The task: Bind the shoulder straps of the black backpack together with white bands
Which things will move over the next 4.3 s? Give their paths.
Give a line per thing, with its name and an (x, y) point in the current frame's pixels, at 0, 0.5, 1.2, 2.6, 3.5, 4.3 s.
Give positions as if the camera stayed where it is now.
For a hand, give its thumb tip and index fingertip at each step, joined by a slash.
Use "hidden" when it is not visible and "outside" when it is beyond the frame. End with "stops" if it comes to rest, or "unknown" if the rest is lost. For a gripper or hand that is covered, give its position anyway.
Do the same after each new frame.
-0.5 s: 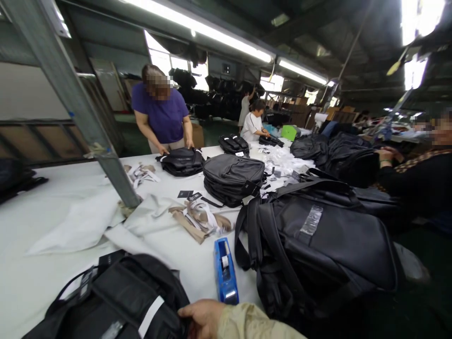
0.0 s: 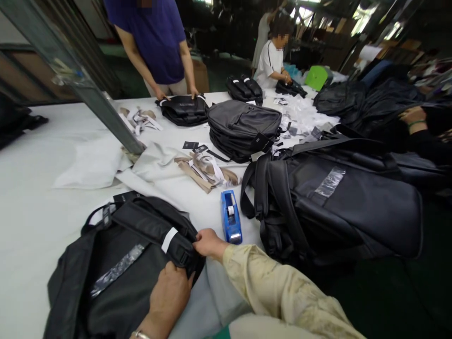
black backpack: (124, 268) (124, 268) (125, 269) (130, 286) outside outside
left hand: (190, 270)/(182, 270) (185, 267)/(182, 266) (180, 286)/(187, 272) outside/(104, 332) outside outside
right hand: (192, 249)/(196, 245) (195, 266)/(194, 243) (200, 246)/(201, 247) (192, 229)/(195, 227) outside/(61, 321) outside

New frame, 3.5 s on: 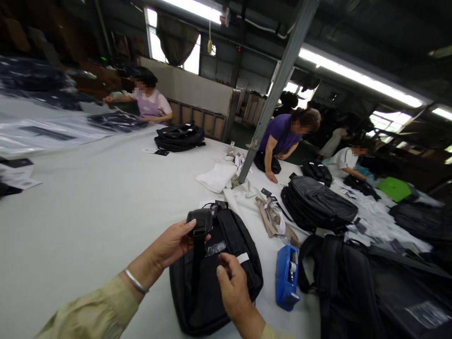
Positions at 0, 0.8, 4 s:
left hand: (198, 223)/(204, 224) (206, 215)/(206, 218) (199, 287)/(196, 285)
right hand: (225, 266)/(223, 256) (199, 266)/(195, 263) (250, 277)/(251, 276)

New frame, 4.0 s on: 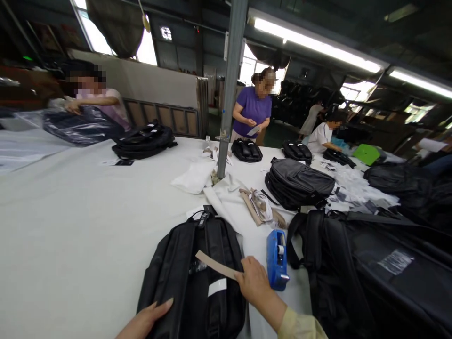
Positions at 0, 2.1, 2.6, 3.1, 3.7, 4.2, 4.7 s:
black backpack: (196, 275) hidden hidden hidden (186, 294) (184, 291) (189, 291)
white paper band with brown backing: (218, 266) (168, 310) (155, 303) (142, 296) (156, 304) (159, 311) (147, 307)
right hand: (238, 274)/(240, 272) (173, 325)/(172, 320) unknown

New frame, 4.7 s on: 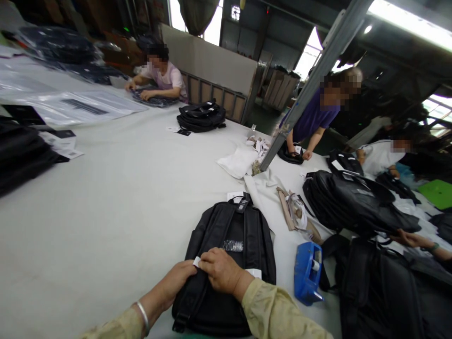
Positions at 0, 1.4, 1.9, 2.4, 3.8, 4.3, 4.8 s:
piece of clear tape: hidden hidden (318, 293) (318, 295) (214, 266) (211, 261) hidden
right hand: (205, 275)/(196, 268) (329, 279)/(324, 282) (317, 298)/(317, 299) (303, 295)/(301, 300) (215, 271)/(216, 273) (212, 266)/(210, 264) (213, 259)/(215, 269)

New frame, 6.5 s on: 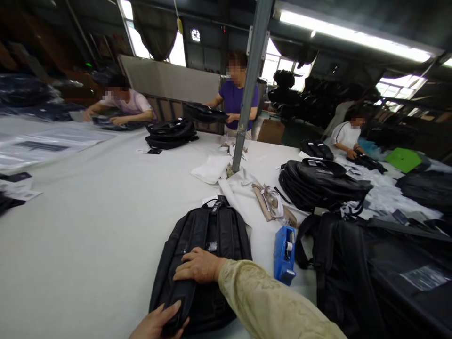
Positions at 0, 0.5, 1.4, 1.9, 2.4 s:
right hand: (183, 280)/(174, 281) (238, 261)/(223, 247) (219, 269)/(209, 262) (227, 271)/(217, 264) (252, 262)/(252, 266)

